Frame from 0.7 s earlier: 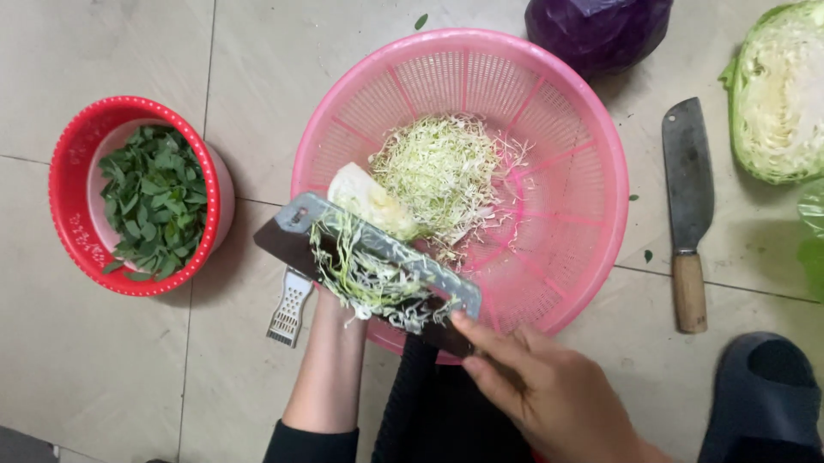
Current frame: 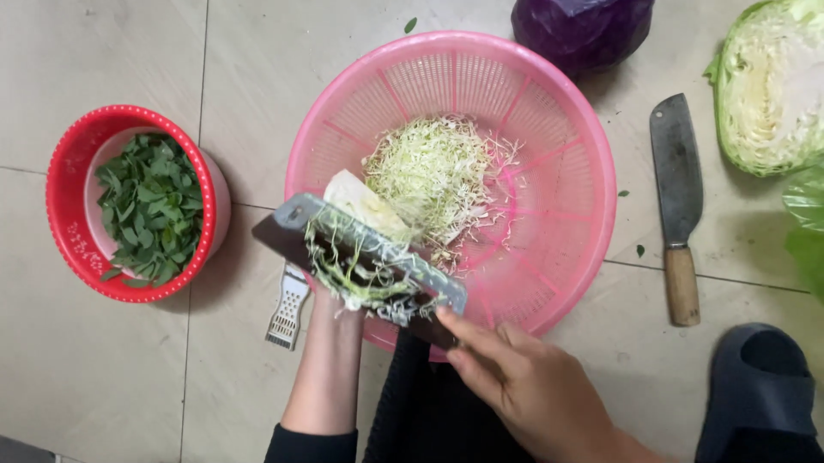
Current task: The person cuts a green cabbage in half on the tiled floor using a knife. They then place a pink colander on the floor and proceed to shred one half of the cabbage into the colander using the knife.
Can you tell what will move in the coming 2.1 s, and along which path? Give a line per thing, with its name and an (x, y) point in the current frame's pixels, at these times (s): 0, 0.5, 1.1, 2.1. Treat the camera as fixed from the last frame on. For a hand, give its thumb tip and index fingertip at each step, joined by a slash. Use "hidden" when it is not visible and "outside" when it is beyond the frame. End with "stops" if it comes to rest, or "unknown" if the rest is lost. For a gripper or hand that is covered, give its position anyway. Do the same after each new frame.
cleaver with slicing guard: (360, 268) (380, 197) (375, 207) (379, 211)
small green cabbage wedge: (362, 216) (380, 243) (374, 244) (369, 241)
right hand: (456, 352)/(443, 301) (447, 285)/(438, 251) (449, 299)/(441, 262) (453, 298)/(443, 261)

